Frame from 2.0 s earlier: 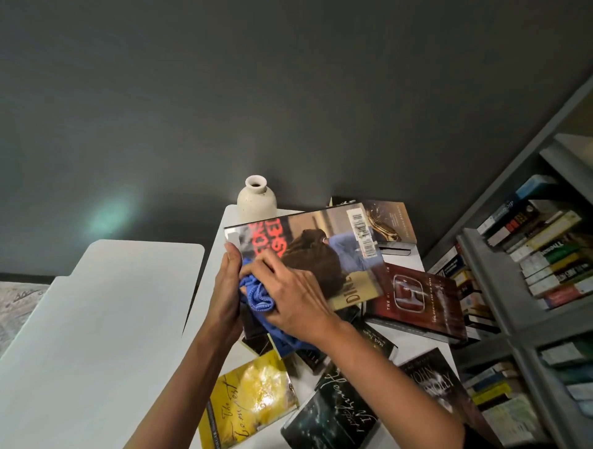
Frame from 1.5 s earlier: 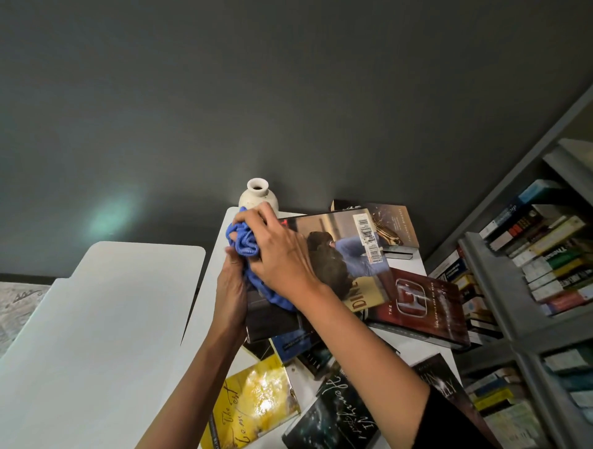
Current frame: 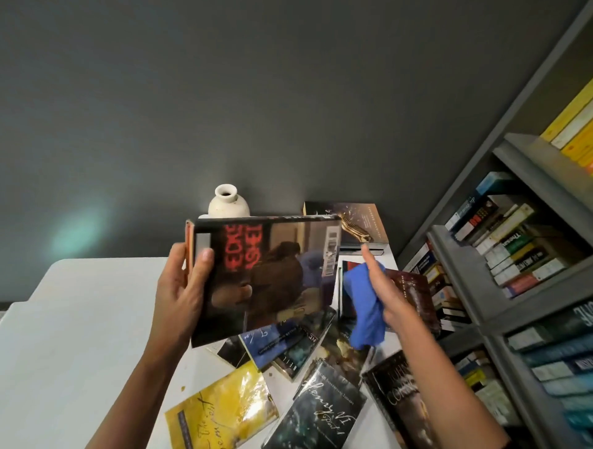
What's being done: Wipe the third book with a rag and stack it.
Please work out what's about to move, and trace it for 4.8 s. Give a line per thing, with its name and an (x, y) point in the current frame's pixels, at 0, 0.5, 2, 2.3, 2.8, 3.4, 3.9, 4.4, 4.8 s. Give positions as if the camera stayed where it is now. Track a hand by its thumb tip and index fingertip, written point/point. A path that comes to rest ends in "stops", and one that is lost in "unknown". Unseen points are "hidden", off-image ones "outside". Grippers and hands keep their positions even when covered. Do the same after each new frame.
blue rag: (365, 305) (376, 328) (316, 280) (388, 293) (412, 276) (406, 251) (402, 256) (398, 259) (397, 259)
black John Sandford hardcover book: (266, 275) (291, 306) (324, 270) (314, 257) (344, 225) (349, 214) stops
left hand: (210, 245)/(214, 256) (295, 345)/(296, 319) (277, 259)/(284, 272) (265, 249)/(275, 257) (299, 214)/(302, 233) (311, 205)/(308, 215) (319, 242)/(308, 209) (317, 251)/(307, 232) (314, 247)/(305, 237)
right hand: (358, 248)/(350, 280) (342, 283)/(337, 298) (304, 261)/(315, 256) (381, 251)/(389, 258) (389, 244)/(389, 253) (386, 223)/(389, 228) (379, 240)/(390, 236) (377, 246)/(393, 242) (378, 246)/(395, 243)

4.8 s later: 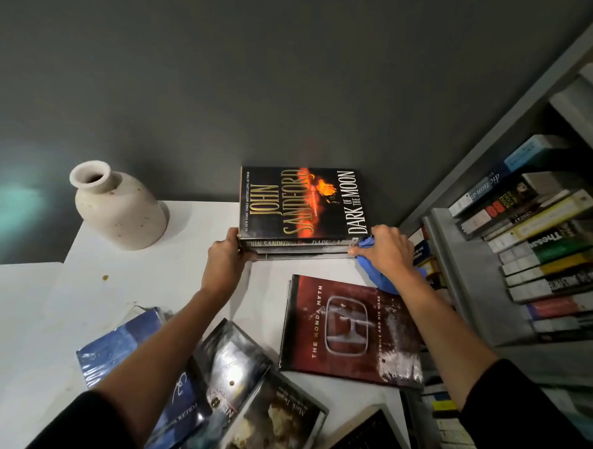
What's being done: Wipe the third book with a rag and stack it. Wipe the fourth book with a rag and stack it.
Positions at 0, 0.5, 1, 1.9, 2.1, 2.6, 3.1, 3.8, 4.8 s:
blue rag: (374, 268) (374, 321) outside outside outside (428, 424) outside outside outside
red Honda Myth book: (353, 331) (353, 331) (353, 331) (353, 331) (346, 308) (339, 307) (341, 303) (272, 323) (270, 330)
left hand: (253, 252)/(241, 236) (161, 335)/(155, 315) outside (329, 412)/(315, 390) (306, 353)/(294, 330) (300, 305)/(278, 311) (283, 291)/(312, 307) (123, 367)/(187, 347) (112, 391)/(181, 367)
right hand: (348, 249)/(373, 244) (335, 286)/(363, 274) outside outside outside (407, 361)/(412, 370) (421, 382)/(428, 397) outside outside

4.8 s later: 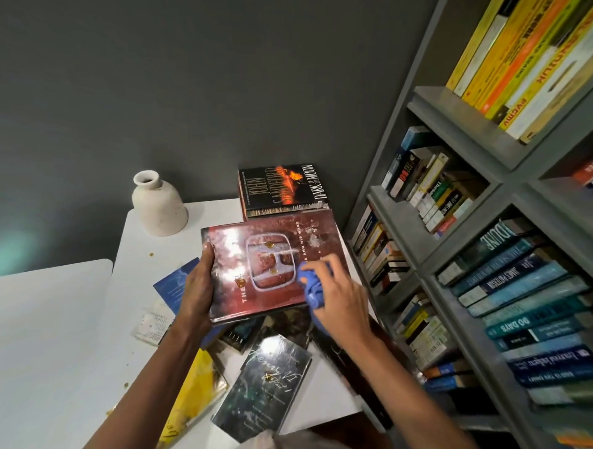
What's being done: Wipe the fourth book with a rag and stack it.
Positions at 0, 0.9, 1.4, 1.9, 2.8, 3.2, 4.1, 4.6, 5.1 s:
blue rag: (313, 289) (332, 245) (309, 225) (271, 255) (275, 292) (250, 299) (241, 295) (276, 250) (277, 247)
left hand: (213, 242)/(235, 253) (209, 242)/(228, 254) (219, 238)/(237, 253) (223, 231)/(242, 245) (211, 229)/(231, 244) (218, 236)/(234, 250) (214, 239)/(237, 250) (218, 236)/(233, 248) (214, 243)/(236, 257)
right hand: (306, 304)/(305, 271) (330, 250)/(333, 222) (303, 239)/(307, 209) (266, 268)/(264, 240) (266, 300)/(263, 277) (244, 308)/(237, 280) (244, 312)/(234, 271) (273, 247)/(267, 216) (276, 240)/(272, 214)

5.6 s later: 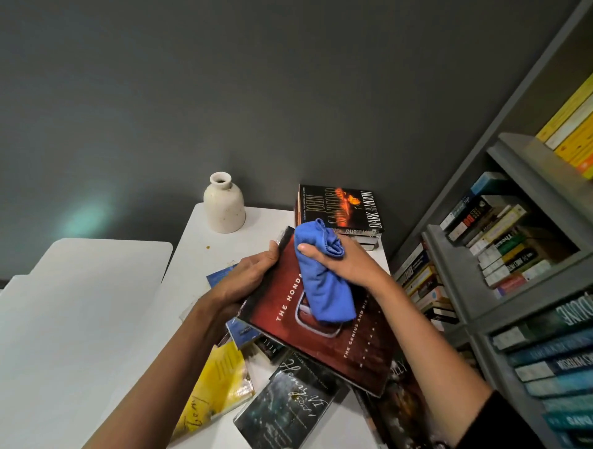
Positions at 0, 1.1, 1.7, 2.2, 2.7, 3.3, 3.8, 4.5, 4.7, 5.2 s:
blue rag: (323, 273) (314, 262) (272, 295) (280, 304) (309, 296) (369, 263) (340, 231) (361, 271) (339, 273) (295, 294)
red Honda Myth book: (322, 312) (310, 309) (308, 276) (295, 272) (290, 278) (315, 291) (316, 304) (300, 286) (306, 285) (320, 285)
left hand: (277, 242)/(296, 266) (255, 243)/(278, 248) (243, 234)/(271, 242) (242, 226)/(257, 234) (281, 233)/(263, 250) (285, 212)/(296, 238) (304, 228)/(300, 247) (284, 213)/(277, 242) (286, 219)/(282, 242) (292, 222)/(291, 250)
right hand: (298, 247)/(305, 249) (321, 250)/(307, 225) (277, 308)/(263, 275) (275, 312)/(273, 277) (295, 323)/(306, 274) (350, 295)/(348, 247) (325, 229)/(315, 230) (356, 271)/(353, 262) (325, 276)/(327, 261) (282, 297)/(292, 277)

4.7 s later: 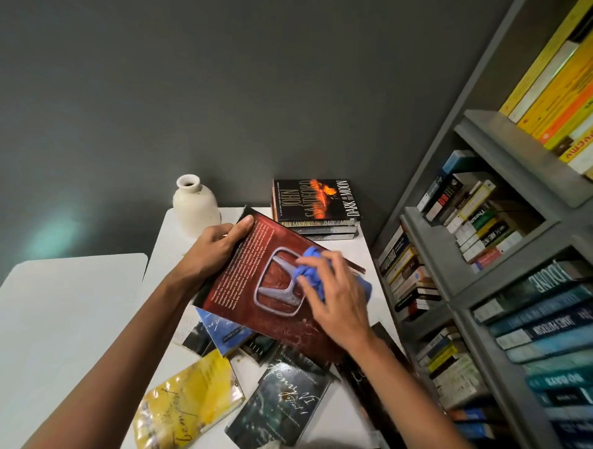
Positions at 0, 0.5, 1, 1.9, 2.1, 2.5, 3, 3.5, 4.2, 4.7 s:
blue rag: (315, 269) (270, 297) (278, 238) (377, 286) (368, 305) (362, 297) (366, 288) (375, 233) (368, 225) (367, 210)
red Honda Myth book: (283, 285) (298, 283) (306, 282) (316, 266) (300, 278) (319, 244) (320, 226) (321, 180) (321, 188) (321, 188)
left hand: (253, 219)/(254, 243) (262, 222)/(264, 250) (268, 224)/(261, 254) (320, 288)/(299, 255) (311, 324)/(302, 281) (273, 291)/(265, 253) (272, 249)/(270, 254) (282, 195)/(284, 199) (291, 223)/(276, 191) (286, 216)/(284, 188)
right hand: (300, 273)/(302, 258) (256, 302)/(266, 279) (266, 240)/(271, 225) (363, 223)/(344, 250) (341, 260)/(337, 273) (362, 253)/(352, 256) (353, 243)/(347, 254) (354, 216)/(359, 214) (366, 229)/(371, 227) (354, 215)/(365, 203)

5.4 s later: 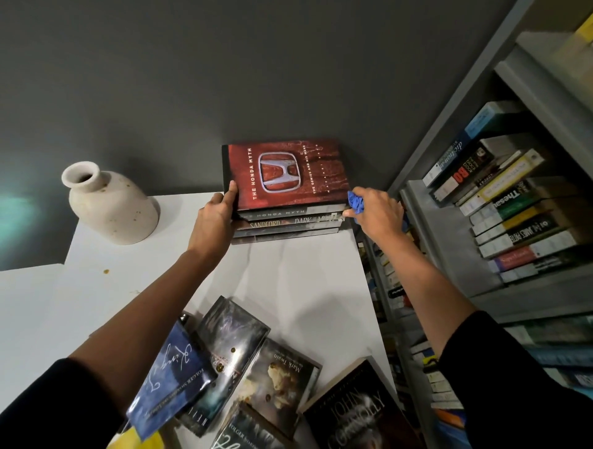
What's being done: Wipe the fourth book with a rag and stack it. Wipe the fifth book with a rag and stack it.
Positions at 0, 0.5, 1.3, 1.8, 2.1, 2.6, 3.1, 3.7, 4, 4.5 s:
blue rag: (356, 203) (386, 262) outside outside outside outside outside (303, 398) (313, 391) (325, 333)
dark John Connolly book: (359, 415) (359, 415) (367, 425) (359, 381) (280, 321) (243, 338) (257, 320) (256, 321) (261, 324) (267, 340)
left hand: (241, 219)/(231, 178) (262, 278)/(251, 237) (346, 378)/(325, 390) (279, 348)/(316, 359) (178, 358)/(250, 328) (140, 357)/(215, 336) (141, 346)/(233, 312) (155, 330)/(236, 304) (152, 336)/(232, 298) (155, 348)/(242, 311)
right hand: (345, 210)/(354, 192) (358, 260)/(379, 268) outside outside (353, 396)/(361, 406) (290, 445)/(341, 399) outside (279, 410)/(295, 391) (290, 400)/(305, 379) (310, 334)/(331, 323)

